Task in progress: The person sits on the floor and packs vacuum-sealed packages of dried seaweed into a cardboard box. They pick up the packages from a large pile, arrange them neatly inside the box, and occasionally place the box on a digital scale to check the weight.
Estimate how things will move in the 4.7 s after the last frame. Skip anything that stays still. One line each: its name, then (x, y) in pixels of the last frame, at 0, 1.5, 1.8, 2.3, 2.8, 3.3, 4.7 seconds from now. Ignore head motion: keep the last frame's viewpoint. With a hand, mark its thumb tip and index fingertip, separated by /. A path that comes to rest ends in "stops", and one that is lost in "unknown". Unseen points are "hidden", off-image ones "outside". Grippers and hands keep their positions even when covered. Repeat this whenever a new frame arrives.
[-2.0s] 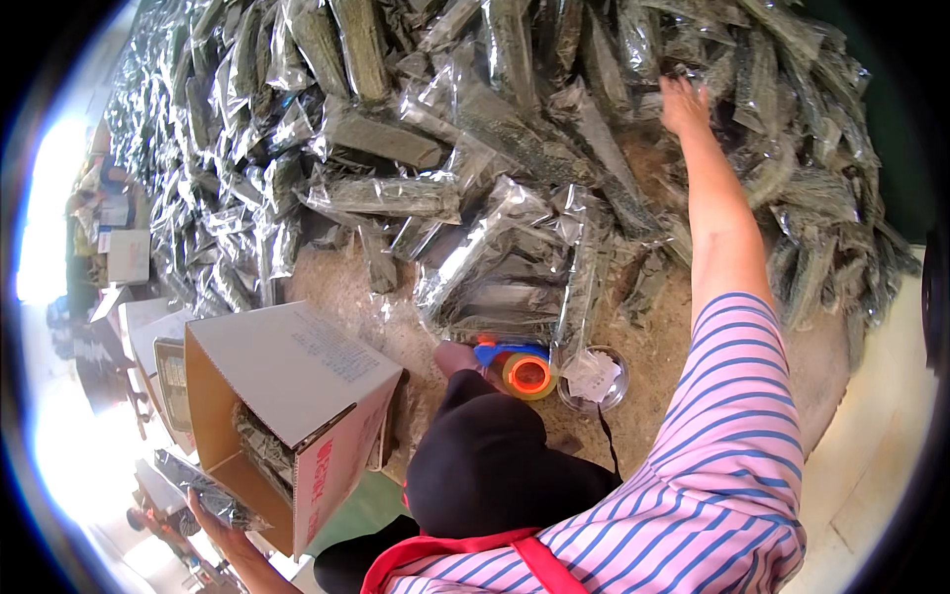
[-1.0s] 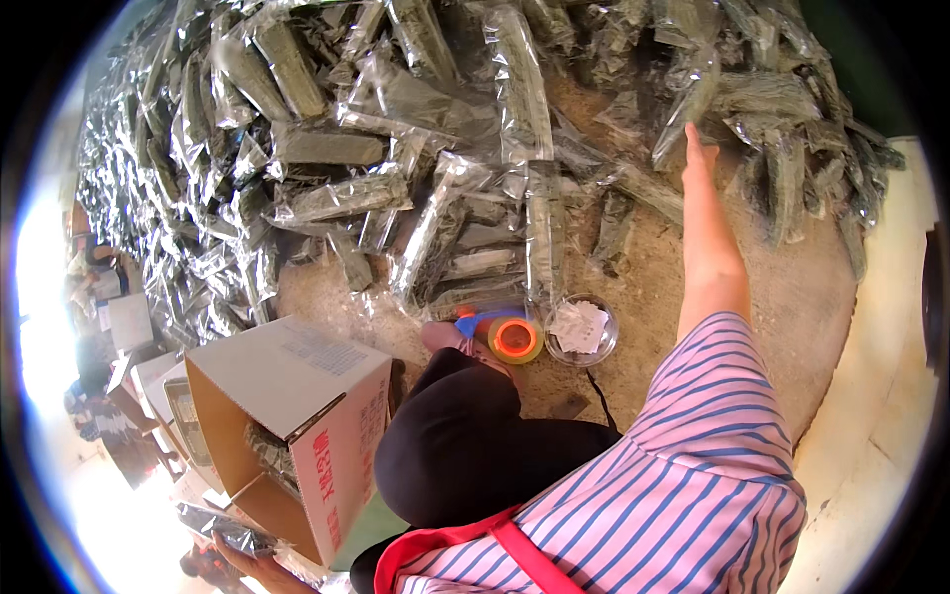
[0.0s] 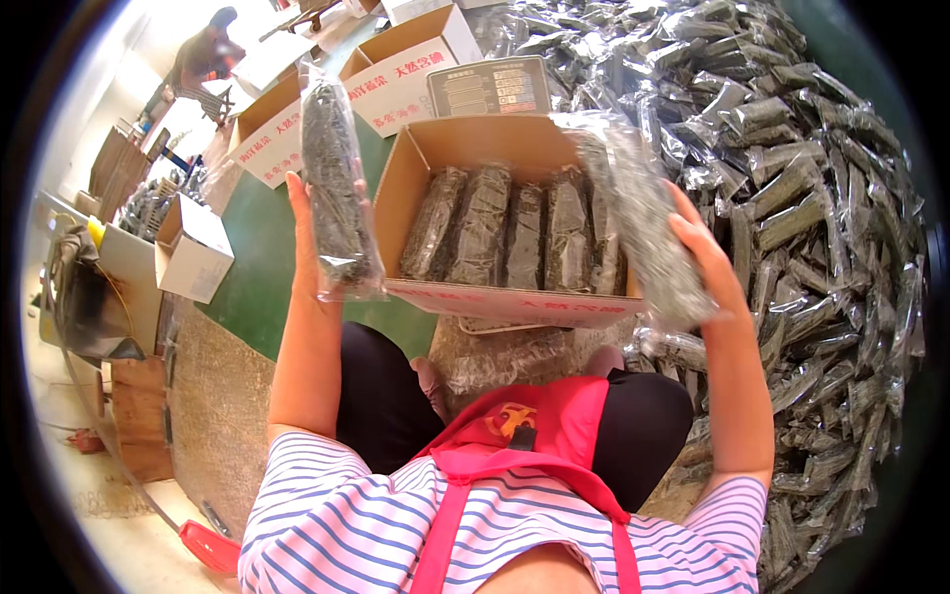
left hand: (297, 173)/(353, 158) (491, 255)/(508, 228) (475, 225)/(483, 204) (472, 239)/(482, 220) (470, 257)/(486, 237) (465, 261)/(479, 241) (463, 257)/(477, 238)
right hand: (675, 217)/(657, 184) (750, 396)/(746, 393) (646, 440)/(646, 442) (628, 469)/(645, 466) (628, 470)/(638, 469) (638, 468)/(639, 470) (627, 471)/(642, 471)

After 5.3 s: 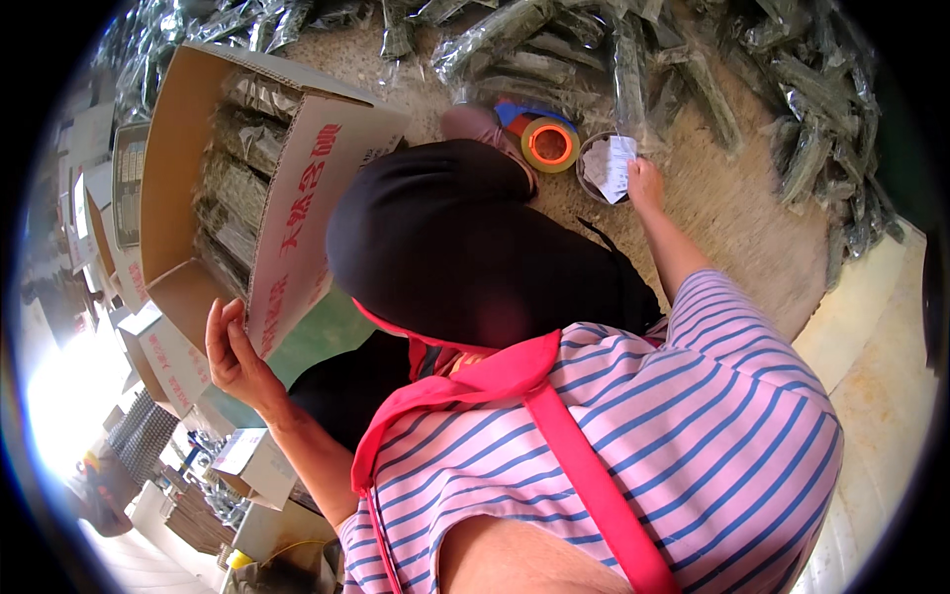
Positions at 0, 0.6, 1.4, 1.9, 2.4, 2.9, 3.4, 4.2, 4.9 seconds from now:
white cardboard box with red lettering: (267, 196) (267, 196) (267, 196) (240, 241) (241, 440) stops
white cardboard box with red lettering: (129, 243) (129, 243) (129, 243) (129, 243) (129, 243) (129, 243) (131, 236) (237, 424) (259, 181)
white paper label: (619, 168) (399, 13) hidden hidden hidden hidden hidden hidden hidden
left hand: (230, 325)/(216, 304) (296, 179)/(312, 142) (199, 314)/(149, 337) (231, 359)/(233, 352) (233, 450)/(222, 455) (144, 243)/(121, 255) (133, 232)/(123, 231) (186, 461)/(190, 474) (277, 170)/(267, 163)
right hand: (631, 162)/(635, 167) (409, 8)/outside outside (274, 108)/(298, 125) (255, 384)/(245, 381) (376, 95)/(369, 85) (492, 62)/(509, 51) (587, 89)/(584, 76) (561, 112)/(562, 92)

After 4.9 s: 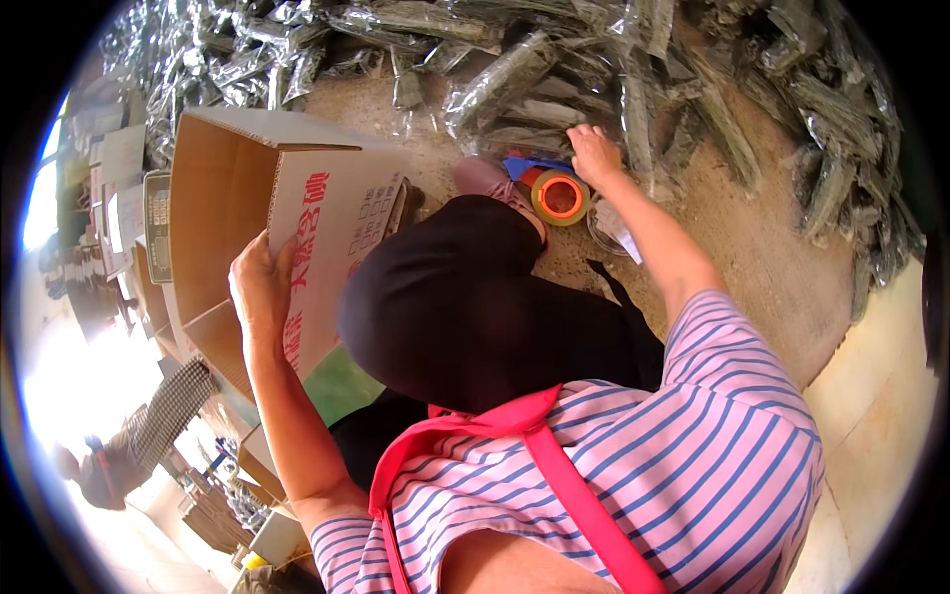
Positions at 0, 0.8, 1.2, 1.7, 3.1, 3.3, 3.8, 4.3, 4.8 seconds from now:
clear packet of dried seaweed: (502, 82) (502, 82) (510, 100) (349, 21) hidden hidden hidden hidden (226, 204)
clear packet of dried seaweed: hidden hidden hidden hidden hidden (401, 6) (230, 97) (183, 124) (190, 301)
clear packet of dried seaweed: hidden hidden hidden hidden hidden (350, 26) (372, 34) hidden hidden
left hand: (291, 243)/(282, 235) (291, 230)/(276, 204) (393, 210)/(375, 155) (382, 28)/(384, 15) (293, 182)/(302, 179) (178, 162)/(184, 144) (174, 94)/(221, 71) (150, 150)/(180, 112) (164, 297)/(179, 268)
right hand: (572, 157)/(572, 137) (745, 56)/(758, 31) (515, 98)/(498, 85) (538, 2)/outside (396, 65)/(368, 22) (424, 27)/outside (390, 38)/(399, 27) (243, 107)/(228, 68) (225, 191)/(202, 134)

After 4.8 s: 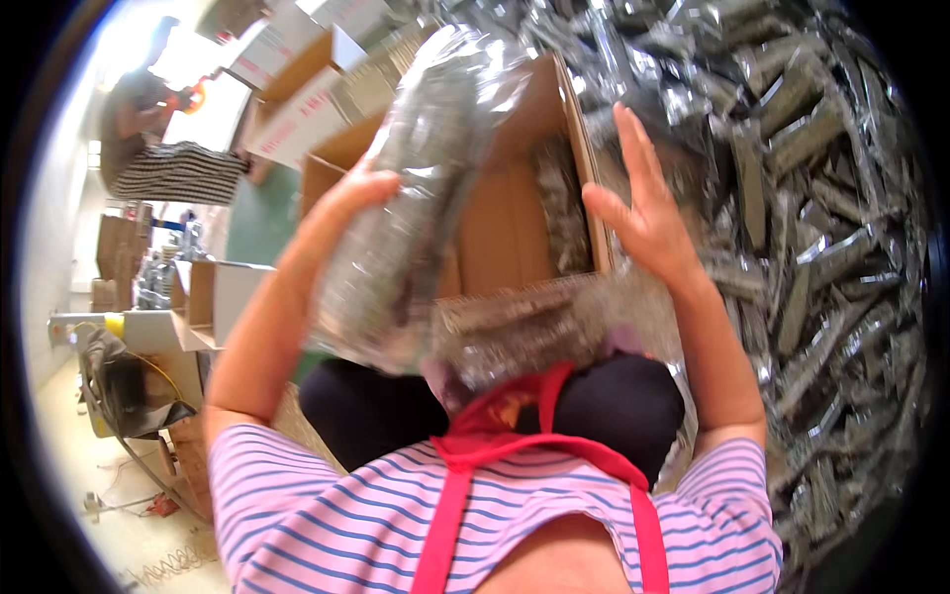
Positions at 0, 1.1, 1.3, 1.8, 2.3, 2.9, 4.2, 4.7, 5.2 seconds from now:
clear packet of dried seaweed: hidden (727, 159) (710, 132) (520, 138) (503, 259) hidden hidden hidden hidden
clear packet of dried seaweed: hidden (779, 204) (753, 192) (619, 178) hidden hidden hidden hidden hidden
clear packet of dried seaweed: hidden hidden hidden hidden hidden (784, 122) (431, 223) hidden hidden
clear packet of dried seaweed: hidden hidden hidden hidden hidden hidden hidden (716, 97) (737, 97)
left hand: (412, 172)/(427, 148) (724, 133)/(712, 114) (697, 103)/(709, 113) (503, 135)/(541, 134) (502, 232)/(503, 235) (688, 83)/outside (452, 211)/(447, 228) (449, 147)/(437, 109) (740, 114)/(727, 87)
right hand: (586, 209)/(612, 125) (755, 180)/(754, 155) (741, 228)/(776, 212) (621, 197)/(642, 117) (569, 210)/(584, 144) (760, 116)/(780, 126) (575, 196)/(578, 129) (732, 158)/(743, 131) (761, 113)/(781, 110)

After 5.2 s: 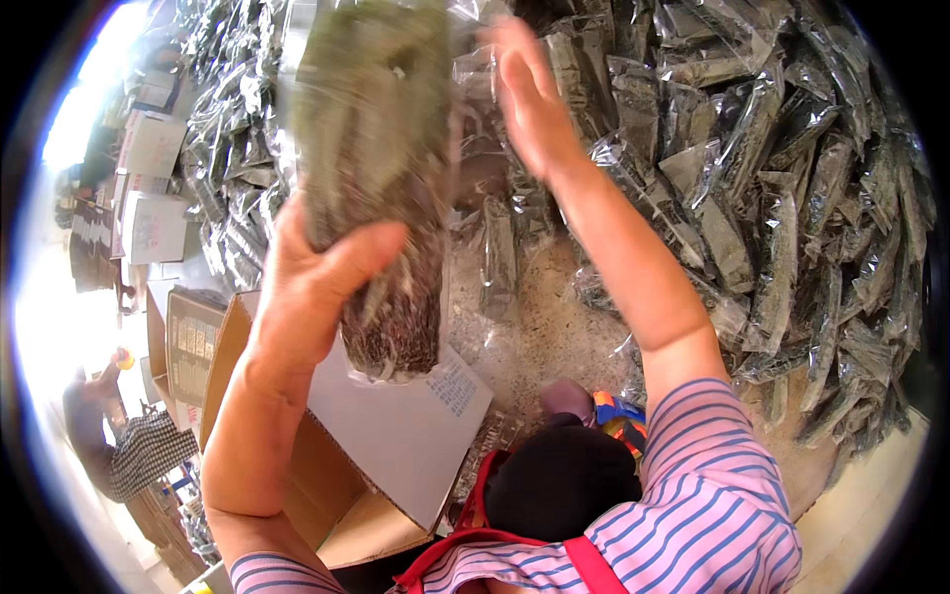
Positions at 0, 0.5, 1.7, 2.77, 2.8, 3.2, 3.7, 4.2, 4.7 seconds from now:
clear packet of dried seaweed: (378, 186) (301, 307) hidden hidden hidden hidden hidden hidden hidden
clear packet of dried seaweed: hidden hidden hidden (744, 382) (758, 384) (779, 409) (323, 449) (378, 552) (341, 430)
clear packet of dried seaweed: hidden hidden hidden (846, 444) (846, 444) (847, 410) (773, 382) outside (322, 466)
left hand: (384, 241)/(370, 166) (236, 301)/(305, 227) (259, 409)/(255, 402) (768, 518)/(777, 432) (796, 514)/(802, 417) (837, 487)/(839, 401) (325, 555)/(333, 470) outside/(313, 566) (324, 433)/(328, 429)
right hand: (490, 85)/(525, 40) (556, 185)/(525, 138) (712, 362)/(747, 326) (766, 403)/(770, 384) (778, 408)/(774, 382) (818, 405)/(838, 406) (777, 389)/(793, 376) outside/(320, 493) (396, 495)/(337, 460)

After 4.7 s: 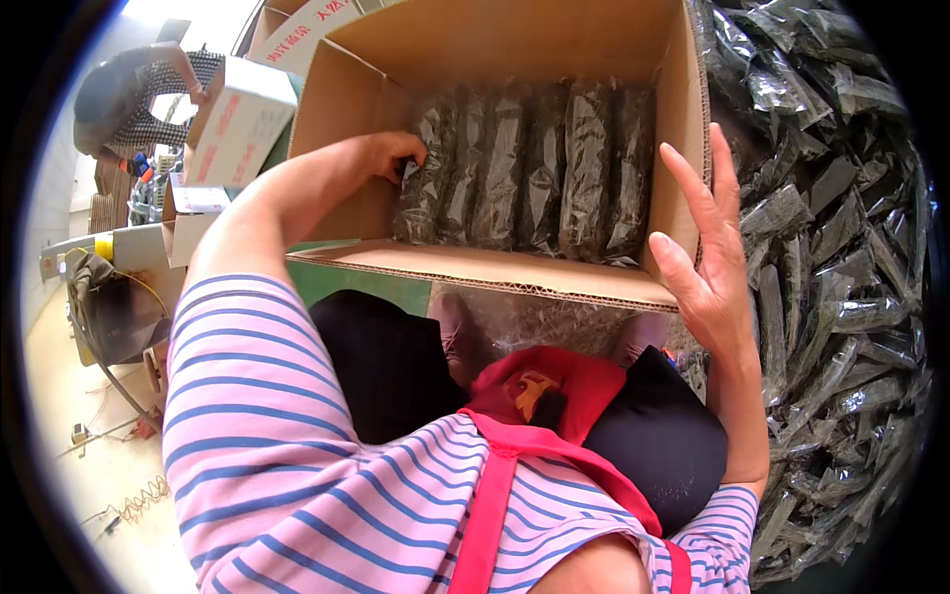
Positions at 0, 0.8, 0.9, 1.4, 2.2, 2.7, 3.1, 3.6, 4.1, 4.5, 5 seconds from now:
clear packet of dried seaweed: (426, 171) (432, 147) hidden hidden hidden (483, 198) hidden hidden hidden hidden hidden
clear packet of dried seaweed: hidden hidden hidden (780, 440) (821, 337) (824, 314) (671, 250) hidden hidden hidden hidden
clear packet of dried seaweed: hidden hidden hidden hidden hidden hidden hidden hidden hidden (763, 482) (825, 380)
left hand: (433, 152)/(432, 155) (451, 150)/(422, 131) (451, 152)/(439, 127) outside (845, 324)/(830, 321) (848, 376)/(842, 295) (695, 215)/(707, 216) (600, 137)/(591, 149) outside (776, 471)/(834, 428) (830, 403)/(827, 361)
right hand: (666, 238)/(677, 152) (684, 229)/(697, 152) (659, 224)/(678, 147) (765, 431)/(769, 455) (812, 300)/(842, 309) (824, 343)/(827, 307) (853, 342)/(867, 262) (735, 402)/(741, 383) (762, 511)/(788, 510) (774, 496)/(780, 481) (702, 505)/(706, 529)

